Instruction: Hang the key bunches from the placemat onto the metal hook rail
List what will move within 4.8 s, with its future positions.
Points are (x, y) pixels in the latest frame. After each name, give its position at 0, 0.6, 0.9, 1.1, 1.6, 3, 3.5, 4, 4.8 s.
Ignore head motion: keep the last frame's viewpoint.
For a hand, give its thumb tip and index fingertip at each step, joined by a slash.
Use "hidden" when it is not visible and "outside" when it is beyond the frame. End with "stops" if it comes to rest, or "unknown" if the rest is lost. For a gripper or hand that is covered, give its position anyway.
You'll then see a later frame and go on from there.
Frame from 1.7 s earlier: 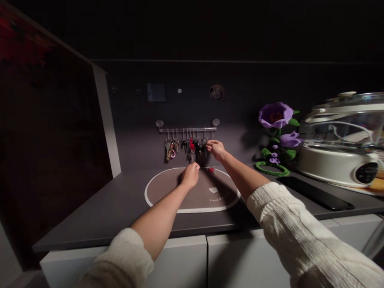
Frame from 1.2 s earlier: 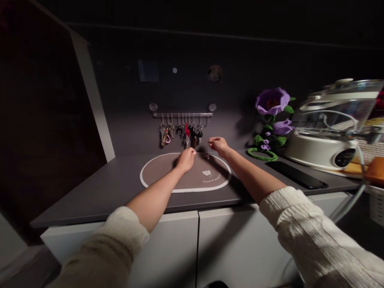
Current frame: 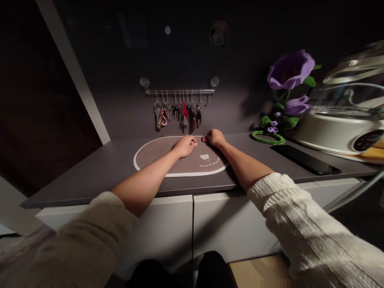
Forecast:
key with red tag: (204, 139) (203, 140) (201, 137) (201, 136) (205, 127) (215, 111) (213, 114) (211, 108) (211, 108)
left hand: (196, 144)/(197, 144) (194, 141)/(195, 140) (192, 138)/(194, 137) (192, 137)/(194, 136) (192, 135)/(195, 137) (194, 137)/(196, 138) (193, 136)/(184, 122) (177, 162)/(160, 127) (167, 130)/(153, 118)
right hand: (207, 136)/(206, 136) (203, 134)/(203, 135) (200, 131)/(200, 133) (198, 130)/(200, 132) (205, 119)/(206, 123) (213, 103)/(213, 103) (211, 115)/(214, 112) (203, 151)/(216, 123) (205, 124)/(213, 114)

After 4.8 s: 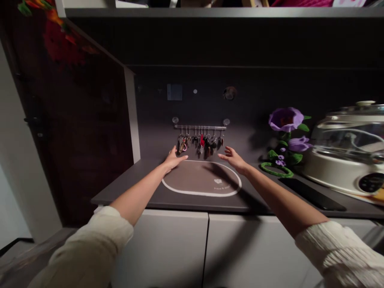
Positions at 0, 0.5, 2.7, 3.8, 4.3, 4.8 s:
key bunch with tan tag: (179, 144) (184, 145) (184, 160) hidden (169, 167) (169, 167)
key bunch with pink loop: (184, 146) (190, 145) (188, 158) hidden (171, 171) (171, 171)
small black-headed key: (193, 140) (193, 140) (193, 140) (191, 139) (192, 131) (183, 173)
small silver key bunch: (196, 142) (196, 142) (191, 156) (180, 175) stops
key bunch with red charm: (202, 142) (202, 142) (203, 154) (217, 168) stops
key bunch with brown leather fob: (206, 149) (206, 149) (199, 171) (191, 176) stops
black car key bunch: (211, 144) (212, 145) (200, 162) (200, 173) stops
black-headed key bunch: (214, 145) (214, 145) (214, 145) (204, 140) (205, 136) (209, 173)
key with red tag: (222, 142) (218, 144) (207, 154) (204, 165) stops
left hand: (187, 157)/(176, 146) (193, 138)/(190, 140) (185, 149)/(187, 152) (195, 140)/(194, 141) (194, 132)/(194, 132) (185, 156)/(187, 152)
right hand: (218, 154)/(224, 146) (214, 137)/(216, 140) (203, 155)/(199, 153) (201, 141)/(202, 141) (203, 137)/(204, 138) (210, 169)/(208, 167)

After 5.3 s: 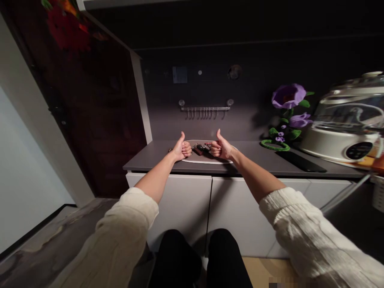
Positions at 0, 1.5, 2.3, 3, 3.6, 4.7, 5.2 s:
key bunch with tan tag: (181, 141) (181, 141) (184, 146) (186, 145) (187, 136) (189, 139) (191, 126)
left hand: (183, 131)/(182, 146) (185, 134)/(185, 135) (187, 145)/(186, 147) (188, 142)/(189, 143) (189, 132)/(188, 133) (189, 132)/(188, 134) (180, 133)/(182, 135)
right hand: (219, 129)/(220, 145) (194, 133)/(194, 132) (194, 143)/(193, 143) (194, 144)/(193, 145) (193, 140)/(193, 140) (192, 134)/(192, 134) (194, 119)/(193, 120)

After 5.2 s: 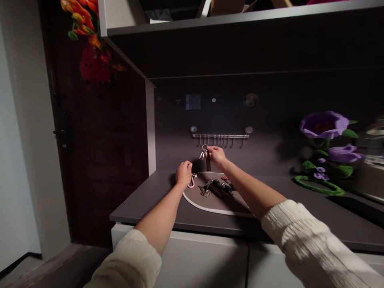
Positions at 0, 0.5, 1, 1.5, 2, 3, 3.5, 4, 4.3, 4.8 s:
key bunch with tan tag: (206, 156) (201, 150) (201, 153) stops
left hand: (190, 164)/(192, 166) (188, 165)/(189, 166) (187, 165)/(189, 166) (187, 166)/(190, 168) (190, 171)/(191, 171) (193, 179)/(193, 178) (197, 171)/(196, 171) (199, 166)/(197, 166) stops
right hand: (207, 148)/(206, 149) (203, 141)/(203, 141) (201, 145)/(201, 146) (201, 150)/(201, 150) (205, 165)/(206, 163) (204, 176)/(201, 177) (203, 174)/(201, 174) (201, 169)/(200, 169) stops

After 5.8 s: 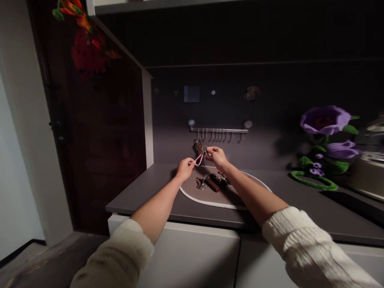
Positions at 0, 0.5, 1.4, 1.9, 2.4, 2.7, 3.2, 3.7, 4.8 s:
key bunch with pink loop: (199, 159) (198, 144) (197, 147) (200, 149) stops
left hand: (196, 162)/(196, 164) (194, 162)/(196, 164) (193, 162)/(194, 164) (193, 162)/(195, 164) (199, 171)/(200, 172) (202, 175)/(202, 175) (204, 177)/(203, 179) (202, 169)/(201, 170) (203, 167)/(201, 167)
right hand: (206, 148)/(207, 150) (205, 136)/(206, 137) (204, 141)/(204, 141) (206, 145)/(207, 142) (210, 156)/(209, 153) (210, 167)/(208, 165) (208, 172)/(204, 171) (206, 172)/(204, 172) (204, 168)/(205, 170)

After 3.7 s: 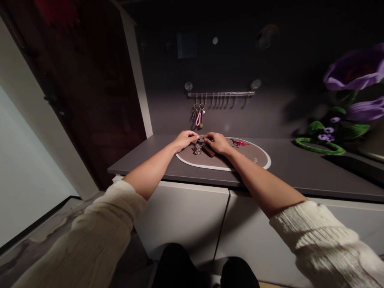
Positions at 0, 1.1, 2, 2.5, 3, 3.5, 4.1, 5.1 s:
small black-headed key: (199, 142) (200, 141) (208, 124) (207, 105) (206, 107) (206, 110) stops
left hand: (200, 137)/(200, 138) (201, 134)/(200, 135) (198, 134)/(199, 136) (197, 137)/(198, 139) (197, 136)/(199, 138) (196, 135)/(198, 136) (199, 135)/(199, 135) (200, 151)/(200, 150)
right hand: (205, 140)/(203, 140) (202, 135)/(203, 137) (209, 120)/(212, 122) (211, 103)/(209, 102) (209, 103)/(208, 103) (208, 106)/(208, 106) (210, 112)/(210, 111) (207, 141)/(206, 142)

